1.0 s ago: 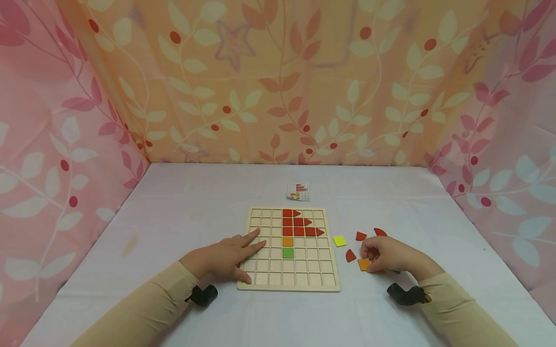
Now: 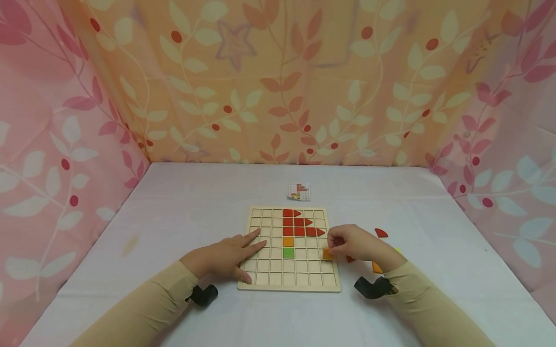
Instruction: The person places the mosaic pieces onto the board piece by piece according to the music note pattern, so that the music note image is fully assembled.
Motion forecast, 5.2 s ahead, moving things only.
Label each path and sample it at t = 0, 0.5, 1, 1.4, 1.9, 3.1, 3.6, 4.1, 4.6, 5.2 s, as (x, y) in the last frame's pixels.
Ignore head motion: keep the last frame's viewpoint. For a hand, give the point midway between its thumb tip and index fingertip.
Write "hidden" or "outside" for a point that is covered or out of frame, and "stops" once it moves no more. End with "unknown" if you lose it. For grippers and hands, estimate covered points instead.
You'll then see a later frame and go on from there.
orange square tile: (328, 254) (298, 258) (289, 260) (288, 265) stops
red quarter-circle tile: (350, 259) (350, 259) (350, 259) (350, 259) (350, 259) (350, 257) (352, 255) (345, 252) (336, 247) (315, 253)
right hand: (329, 253) (298, 257) (287, 257) (287, 263) (288, 264) (351, 256) (352, 258) (345, 255) (335, 247) (313, 252)

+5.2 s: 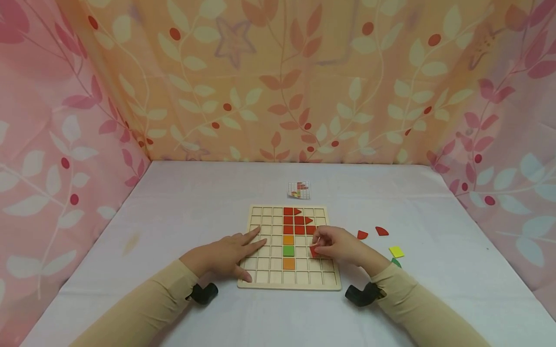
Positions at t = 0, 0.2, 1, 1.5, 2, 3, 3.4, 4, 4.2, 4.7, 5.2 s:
red quarter-circle tile: (315, 252) (306, 257) (291, 275) stops
red quarter-circle tile: (362, 234) (362, 234) (362, 234) (362, 234) (362, 234) (362, 234) (362, 234) (361, 235) (359, 236) (355, 238) (356, 245)
right hand: (313, 251) (304, 258) (290, 276) (289, 277) (289, 276) (338, 234) (356, 231) (361, 239) (360, 241) (359, 243) (357, 248)

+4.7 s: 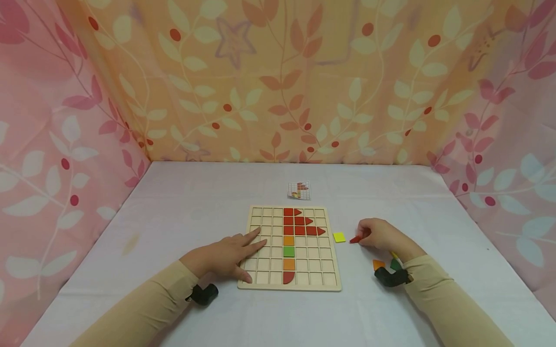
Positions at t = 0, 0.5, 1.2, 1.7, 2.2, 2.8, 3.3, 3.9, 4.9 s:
red quarter-circle tile: (355, 239) (356, 245) (325, 239) (285, 247) (267, 248) stops
right hand: (359, 243) (358, 249) (326, 239) (286, 245) (267, 245) (264, 249) (266, 247) (270, 252) (348, 225)

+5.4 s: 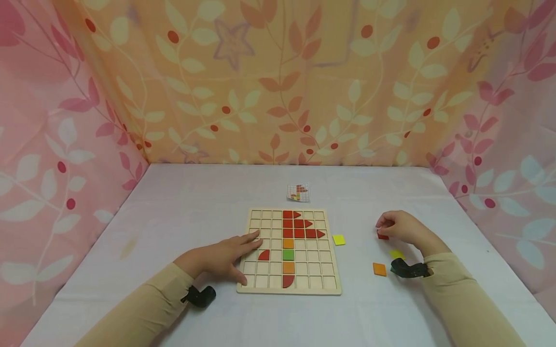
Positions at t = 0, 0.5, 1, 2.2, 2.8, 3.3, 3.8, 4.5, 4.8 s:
red quarter-circle tile: (382, 234) (381, 233) (380, 232) (317, 234) (286, 246) (277, 254) stops
right hand: (378, 233) (381, 237) (379, 238) (317, 235) (284, 246) (274, 251) (274, 254) (287, 242) (311, 235)

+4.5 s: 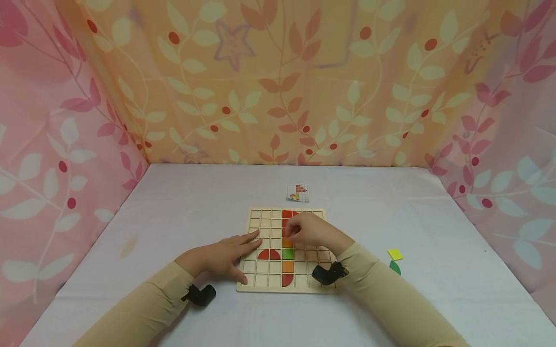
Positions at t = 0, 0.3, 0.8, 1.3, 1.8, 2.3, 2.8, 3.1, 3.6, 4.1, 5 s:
yellow square tile: (338, 240) (338, 240) (337, 239) (337, 239) (335, 237) (315, 234) (286, 250) (276, 259) (275, 266) stops
right hand: (286, 241) (310, 235) (337, 239) (337, 241) (337, 236) (315, 233) (286, 249) (277, 258) (275, 263) (275, 265) (331, 236)

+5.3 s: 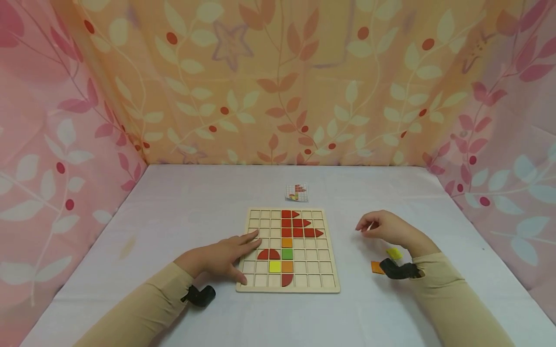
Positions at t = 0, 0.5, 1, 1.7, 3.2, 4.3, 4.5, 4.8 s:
yellow square tile: (394, 254) (394, 253) (394, 252) (366, 240) (275, 273) (275, 279) stops
right hand: (360, 235) (391, 251) (394, 256) (365, 240) (273, 271) (292, 264) (308, 257) (329, 249)

